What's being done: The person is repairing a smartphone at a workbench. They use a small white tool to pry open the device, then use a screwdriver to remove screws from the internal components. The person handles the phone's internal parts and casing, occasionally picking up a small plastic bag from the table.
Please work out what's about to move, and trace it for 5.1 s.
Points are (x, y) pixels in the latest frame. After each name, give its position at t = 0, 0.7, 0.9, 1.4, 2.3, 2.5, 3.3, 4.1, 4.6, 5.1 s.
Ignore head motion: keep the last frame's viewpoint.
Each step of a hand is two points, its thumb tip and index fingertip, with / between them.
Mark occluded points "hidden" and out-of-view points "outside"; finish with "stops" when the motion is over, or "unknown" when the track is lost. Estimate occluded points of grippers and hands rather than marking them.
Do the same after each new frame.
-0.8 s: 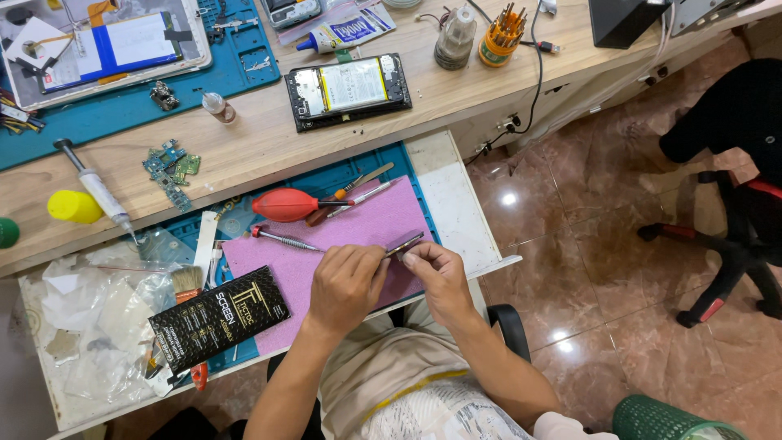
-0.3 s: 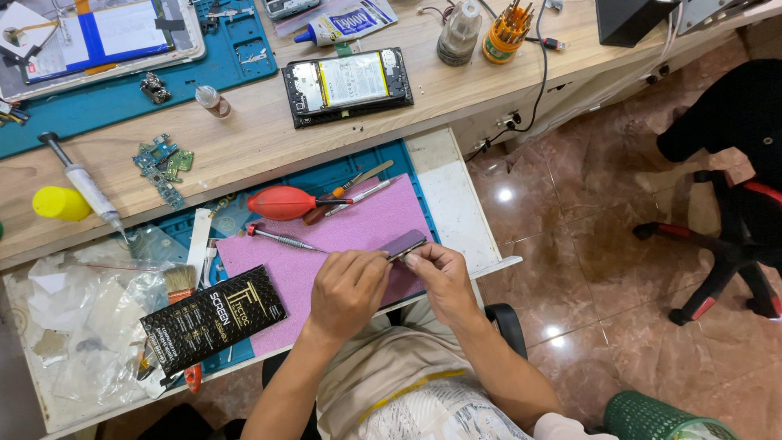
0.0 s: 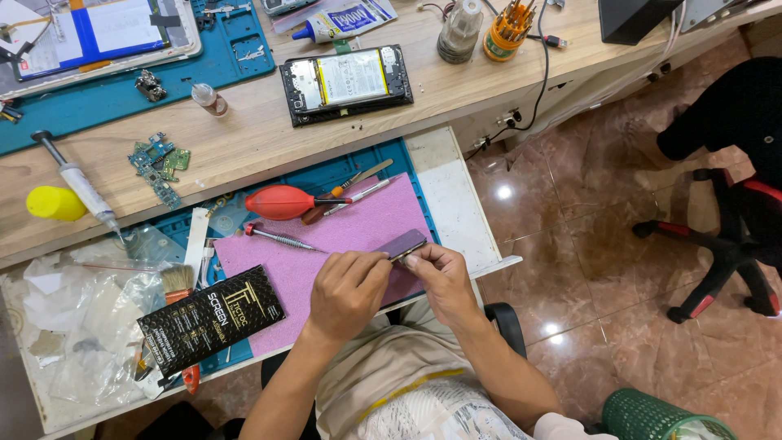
left hand: (389, 262)/(389, 264) (390, 264)/(399, 261) (390, 265)/(401, 260) (392, 264)/(403, 260) (391, 263)/(404, 259) (392, 263)/(404, 259) (392, 266)/(400, 263) (388, 263)/(395, 264) stops
right hand: (405, 258)/(405, 262) (405, 257)/(405, 261) (406, 257)/(407, 261) (406, 257)/(407, 262) (421, 247)/(417, 256) (431, 254)/(427, 249) (419, 260)/(409, 260) (424, 256)/(408, 258) (424, 255)/(403, 256) (416, 256)/(402, 257)

